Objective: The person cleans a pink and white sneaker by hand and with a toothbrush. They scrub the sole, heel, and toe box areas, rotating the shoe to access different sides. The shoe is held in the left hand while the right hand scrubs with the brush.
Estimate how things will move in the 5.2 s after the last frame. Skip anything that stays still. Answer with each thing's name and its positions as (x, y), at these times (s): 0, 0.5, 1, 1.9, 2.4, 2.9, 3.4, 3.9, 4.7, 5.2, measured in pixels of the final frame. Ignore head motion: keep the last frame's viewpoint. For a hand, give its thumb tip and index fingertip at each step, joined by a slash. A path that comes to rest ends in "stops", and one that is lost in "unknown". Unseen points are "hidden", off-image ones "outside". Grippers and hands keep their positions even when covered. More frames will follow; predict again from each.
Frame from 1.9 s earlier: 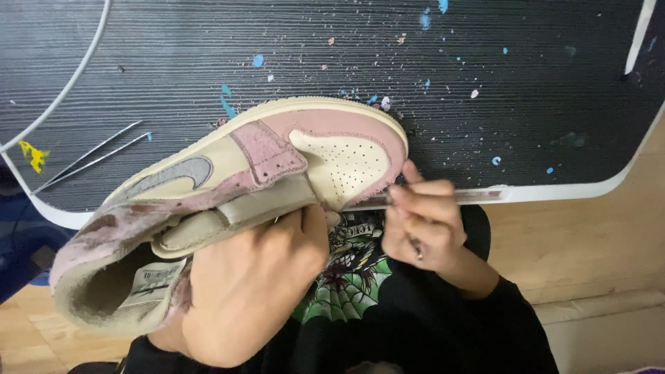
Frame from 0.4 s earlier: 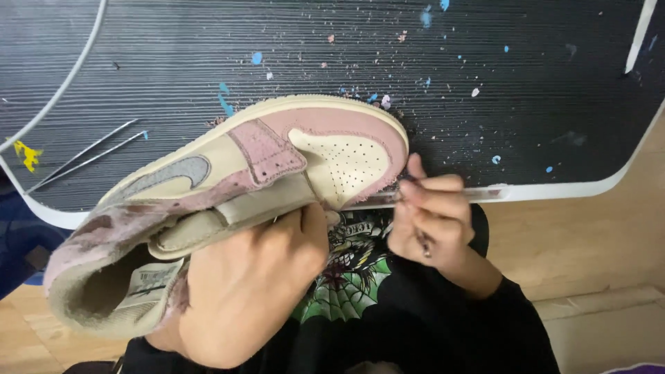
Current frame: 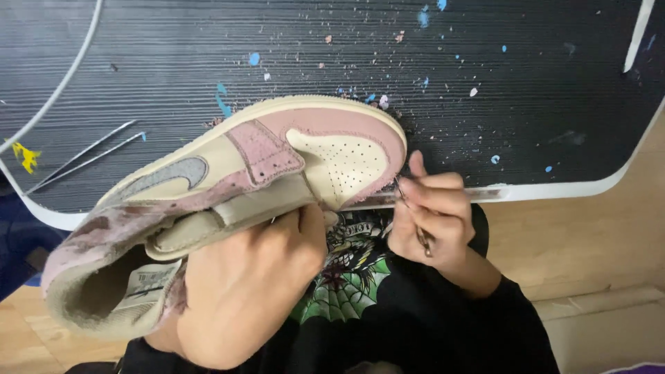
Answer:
thin metal pick tool: (415, 220) (398, 230) (410, 229) (408, 223) (414, 228) (409, 231) (411, 230) (400, 226) (405, 224) (406, 225)
left hand: (279, 216)/(300, 169) (275, 211)/(298, 184) (278, 221)/(299, 190) (278, 228)/(304, 180) (281, 233)/(308, 184) (277, 226)/(303, 174) (278, 207)/(303, 171) (280, 206)/(302, 186) (277, 210)/(298, 183) (277, 208)/(299, 176)
right hand: (383, 213)/(402, 214) (398, 231)/(404, 212) (391, 201)/(401, 207) (397, 199)/(410, 204) (396, 203)/(407, 208) (388, 206)/(403, 214) (391, 207)/(405, 213) (394, 207)/(403, 214) stops

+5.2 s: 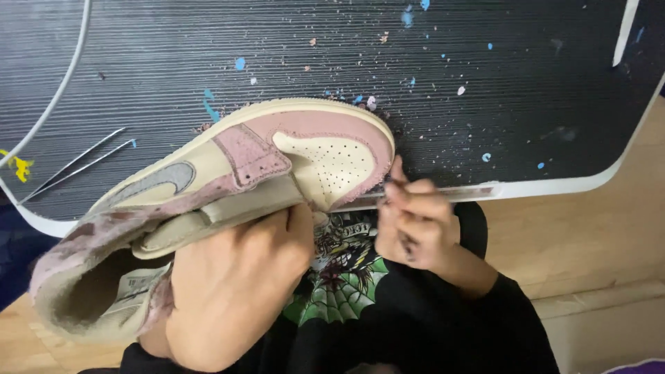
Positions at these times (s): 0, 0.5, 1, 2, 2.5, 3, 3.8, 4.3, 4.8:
left hand: (269, 211)/(290, 178) (270, 213)/(293, 171) (273, 219)/(294, 179) (270, 220)/(290, 194) (269, 218)/(295, 176) (267, 220)/(292, 177) (267, 215)/(290, 175) (270, 212)/(289, 192) (270, 214)/(291, 174)
right hand: (389, 204)/(400, 213) (389, 209)/(400, 215) (387, 215)/(395, 220) (383, 214)/(388, 222) (373, 225)/(375, 223) (375, 217)/(388, 220) (383, 215)/(391, 222) (373, 212)/(387, 220) (369, 214)/(379, 226)

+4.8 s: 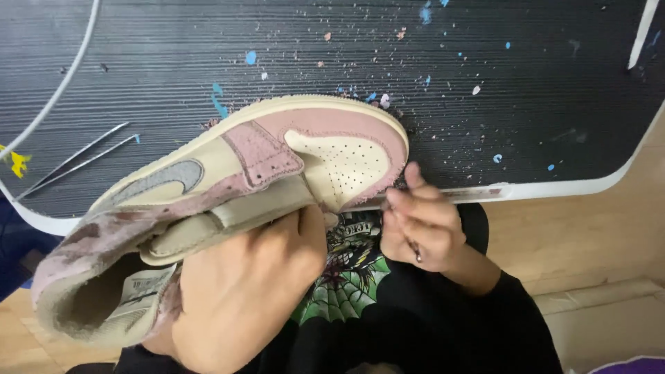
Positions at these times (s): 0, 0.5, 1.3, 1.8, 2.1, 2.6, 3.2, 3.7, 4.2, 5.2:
pink and white sneaker: (226, 192) (225, 192) (218, 187) (187, 167) (186, 170) (196, 165) (196, 162) (198, 160) (198, 156) (199, 155)
thin metal pick tool: (405, 231) (383, 237) (552, 191) (452, 134) stops
white toothbrush: (643, 27) (643, 27) (643, 27) (643, 27) (643, 27) outside (532, 104) (415, 184) (459, 114) (451, 151)
left hand: (276, 214)/(298, 174) (275, 212)/(295, 189) (282, 205)/(296, 164) (237, 190)/(214, 222) (209, 211)/(217, 225) (272, 177)/(237, 221) (277, 186)/(241, 222) (272, 185)/(247, 211) (284, 183)/(248, 207) (251, 186)/(241, 221)
right hand: (375, 214)/(385, 226) (367, 219)/(380, 227) (497, 149)/(510, 147) outside outside outside (528, 115)/(470, 81) (397, 174)/(419, 173) (449, 108)/(447, 147) (458, 133)/(446, 164)

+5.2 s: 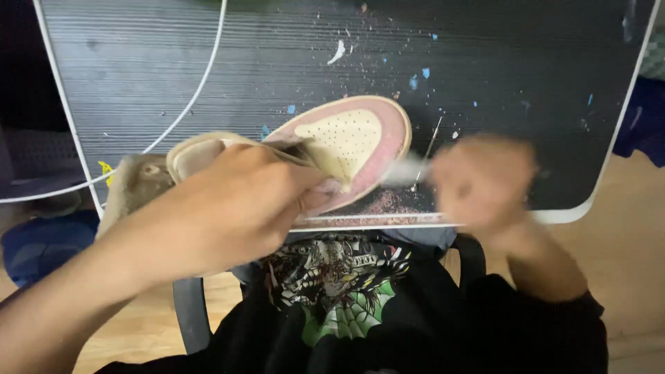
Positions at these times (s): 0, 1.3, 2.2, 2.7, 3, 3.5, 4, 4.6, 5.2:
white toothbrush: (434, 173) (445, 139) (421, 194) (434, 176) (401, 209) (440, 168) (388, 213) (446, 159) (455, 183)
left hand: (291, 201)/(283, 226) (295, 200)/(288, 224) (317, 199)/(280, 214) (303, 194)/(276, 217) (311, 199)/(282, 217) (316, 199)/(293, 222) (294, 198)/(283, 217) (322, 193)/(287, 214) (321, 187)/(282, 201)
right hand: (443, 165)/(437, 189) (424, 160)/(439, 149) (420, 170)/(465, 175) (438, 144)/(472, 166) (404, 185)/(450, 190) (455, 126)/(481, 153) (393, 180)/(448, 177) (426, 142)/(451, 162) (440, 141)/(429, 165)

